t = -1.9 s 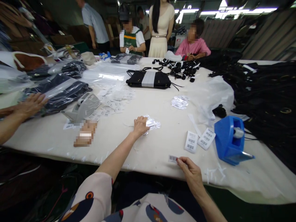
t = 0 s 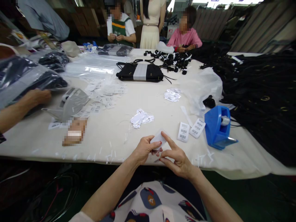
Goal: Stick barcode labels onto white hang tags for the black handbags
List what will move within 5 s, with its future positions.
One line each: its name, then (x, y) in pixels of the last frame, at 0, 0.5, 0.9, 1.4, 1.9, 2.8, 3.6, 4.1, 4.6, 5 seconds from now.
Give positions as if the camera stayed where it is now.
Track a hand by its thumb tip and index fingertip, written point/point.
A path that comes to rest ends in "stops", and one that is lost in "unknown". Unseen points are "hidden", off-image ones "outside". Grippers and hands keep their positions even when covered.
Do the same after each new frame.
barcode label: (158, 160) (158, 168) (161, 171) (167, 160) (166, 158) (161, 145) (160, 142) (161, 145) (159, 143) (162, 143)
white hang tag: (159, 139) (163, 140) (164, 144) (161, 148) (159, 146) stops
left hand: (162, 142)/(161, 143) (164, 145)/(160, 144) (161, 143)/(161, 142) (160, 146)/(157, 149) (145, 145)/(143, 148) (149, 151)/(153, 149) (153, 151)/(153, 149) (160, 147)/(159, 148) (156, 142)/(156, 143) (154, 145)/(155, 142)
right hand: (164, 159)/(160, 158) (164, 164)/(162, 167) (167, 165)/(167, 168) (172, 157)/(173, 159) (169, 154)/(170, 156) (165, 143)/(166, 146) (162, 143)/(164, 145) (164, 150)/(162, 151) (168, 145)/(168, 143) (166, 143)/(168, 144)

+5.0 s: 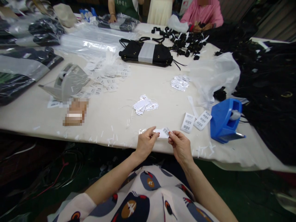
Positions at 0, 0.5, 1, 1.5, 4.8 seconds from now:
left hand: (157, 132)/(158, 130) (154, 139)/(157, 138) stops
right hand: (171, 133)/(172, 134) (164, 132)/(167, 134) stops

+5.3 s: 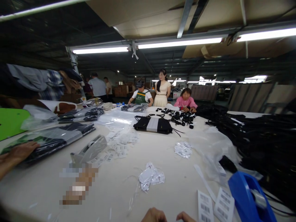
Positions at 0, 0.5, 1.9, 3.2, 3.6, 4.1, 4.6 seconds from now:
white hang tag: hidden outside outside outside outside (183, 153) (183, 153)

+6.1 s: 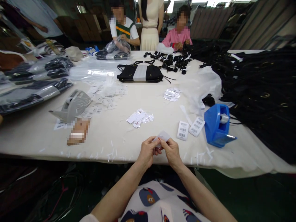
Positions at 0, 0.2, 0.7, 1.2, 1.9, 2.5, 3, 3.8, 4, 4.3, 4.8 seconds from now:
white hang tag: (162, 138) (159, 140) (159, 142) stops
folded strip of barcode labels: (183, 131) (183, 131) (183, 131) (183, 131) (182, 130) (175, 142) (171, 145) (180, 133) (180, 130) stops
barcode label: hidden hidden hidden hidden hidden hidden hidden (189, 145) (187, 151) (179, 154) (180, 148)
clear plastic tag sleeve: (162, 138) (159, 142) (155, 143) (148, 144) (150, 143) (144, 143) stops
left hand: (160, 139)/(160, 139) (158, 140)/(158, 143) (153, 143)/(149, 147) (144, 144)/(142, 147) (148, 143)/(151, 143) (177, 145)/(175, 144) (176, 145)/(174, 146) (178, 138)/(177, 132) (178, 138)/(177, 142) (182, 146)/(179, 149) (173, 152)/(169, 154)
right hand: (161, 140)/(159, 142) (163, 142)/(161, 142) (166, 138)/(166, 142) (165, 139)/(165, 143) (182, 130)/(188, 125) (177, 146)/(175, 137) (176, 145)/(173, 144) (190, 146)/(198, 138) (187, 151)/(196, 142) (182, 156)/(187, 138) (181, 148)/(186, 138)

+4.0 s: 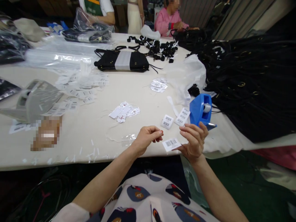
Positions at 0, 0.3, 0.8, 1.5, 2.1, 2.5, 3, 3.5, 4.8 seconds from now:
barcode label: (172, 144) (164, 149) (165, 142) (156, 144) (146, 154) (149, 158) (145, 152) (144, 153) (144, 137)
left hand: (163, 132)/(163, 135) (166, 140)/(164, 143) (157, 148)/(153, 150) (88, 156)/(84, 159) (129, 147)/(131, 147) (149, 150)/(148, 152) (146, 147)/(144, 149) (145, 147)/(147, 151) (135, 145)/(140, 142)
right hand: (172, 144)/(180, 134) (167, 150)/(171, 131) (166, 142)/(171, 131) (158, 144)/(159, 136) (148, 157)/(150, 137) (152, 159)/(151, 138) (150, 154)/(151, 141) (148, 149)/(149, 148) (147, 135)/(149, 138)

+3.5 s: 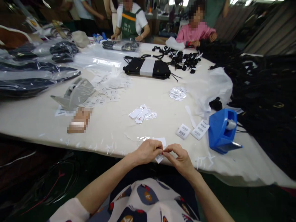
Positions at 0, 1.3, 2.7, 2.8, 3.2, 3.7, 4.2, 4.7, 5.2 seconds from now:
barcode label: (160, 157) (159, 140) (159, 141) (159, 141) (156, 143) (162, 141) (161, 143) (158, 138) (162, 140)
left hand: (161, 150)/(162, 155) (150, 146)/(155, 145) (151, 147)/(156, 143) (151, 146)/(156, 142) (150, 146)/(156, 140) (150, 143)/(155, 138) (161, 142)/(160, 143) (153, 136)/(153, 137) (150, 139)/(151, 137)
right hand: (165, 153)/(165, 153) (163, 139)/(164, 143) (162, 140)/(163, 143) (162, 140)/(163, 143) (162, 146)/(160, 145) (168, 143)/(168, 144) (164, 145)/(162, 146) (166, 143)/(167, 140) (168, 140)/(167, 141)

